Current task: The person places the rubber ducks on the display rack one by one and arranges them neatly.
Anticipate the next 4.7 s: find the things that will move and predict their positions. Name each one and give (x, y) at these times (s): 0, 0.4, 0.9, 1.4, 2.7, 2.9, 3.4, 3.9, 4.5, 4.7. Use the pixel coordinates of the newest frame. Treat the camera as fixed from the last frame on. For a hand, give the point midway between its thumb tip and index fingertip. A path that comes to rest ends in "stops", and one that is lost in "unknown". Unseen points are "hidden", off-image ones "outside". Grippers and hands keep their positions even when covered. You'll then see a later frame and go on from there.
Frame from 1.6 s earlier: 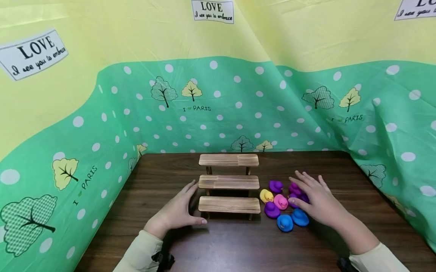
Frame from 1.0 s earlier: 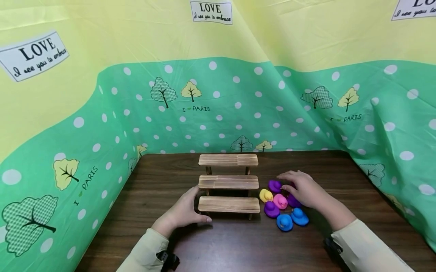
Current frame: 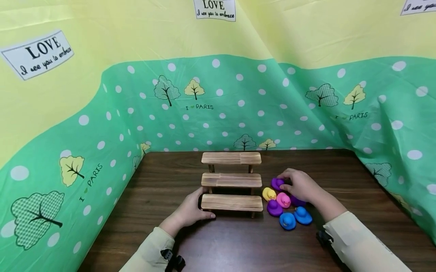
purple rubber duck: (277, 184) (276, 174) (272, 158) (258, 151) (219, 154) (216, 153) stops
right hand: (286, 183) (284, 176) (280, 159) (264, 151) (223, 153) (219, 153) (217, 154) (218, 153) (228, 152) (238, 153)

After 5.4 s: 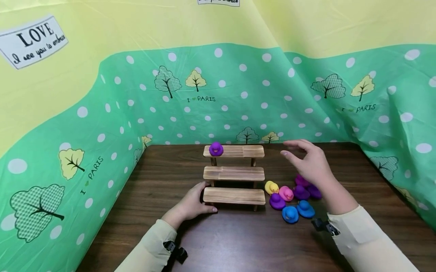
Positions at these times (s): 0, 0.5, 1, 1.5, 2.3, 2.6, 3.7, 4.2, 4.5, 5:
purple rubber duck: (315, 192) (315, 192) (316, 191) (318, 192) (318, 192) (318, 192) (314, 177) (300, 164) (287, 156) (269, 149)
right hand: (290, 148) (313, 163) (325, 187) (327, 192) (327, 192) (326, 193) (322, 176) (308, 164) (296, 155) (278, 147)

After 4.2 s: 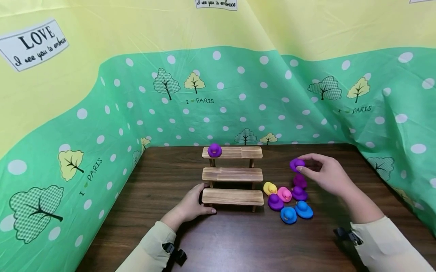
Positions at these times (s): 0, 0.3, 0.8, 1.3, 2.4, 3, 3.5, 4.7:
purple rubber duck: (297, 165) (285, 156) (267, 149) (251, 148) (235, 151) stops
right hand: (306, 165) (294, 156) (275, 148) (259, 147) (240, 149) (241, 150) (245, 148) (299, 165)

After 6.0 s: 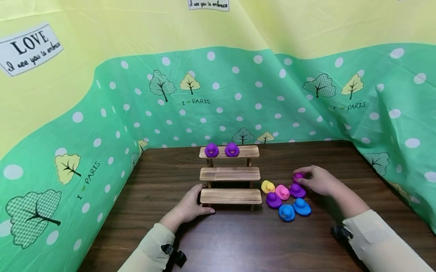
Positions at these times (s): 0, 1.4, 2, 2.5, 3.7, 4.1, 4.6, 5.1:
magenta rubber duck: (298, 178) (299, 178) (295, 171) (289, 161) (269, 148) (262, 146) (254, 148) (250, 148)
right hand: (303, 177) (305, 180) (302, 172) (296, 160) (276, 147) (269, 146) (260, 148) (256, 149)

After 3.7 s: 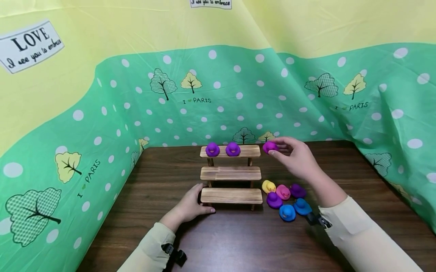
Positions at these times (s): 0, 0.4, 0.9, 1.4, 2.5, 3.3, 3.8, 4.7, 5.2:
magenta rubber duck: (270, 147) (263, 146) (255, 148) (251, 148) stops
right hand: (277, 147) (270, 146) (261, 147) (257, 149) (267, 147) (284, 174) (288, 188) (289, 194) (289, 192)

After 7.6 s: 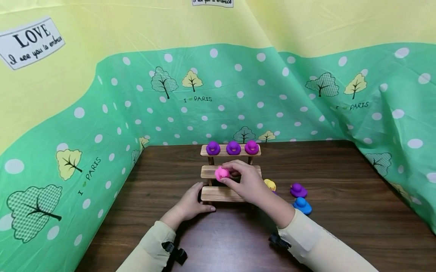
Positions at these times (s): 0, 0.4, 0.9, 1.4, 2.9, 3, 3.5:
right hand: (227, 175) (222, 175) (221, 174) (220, 173) (219, 173) (218, 173) (226, 174)

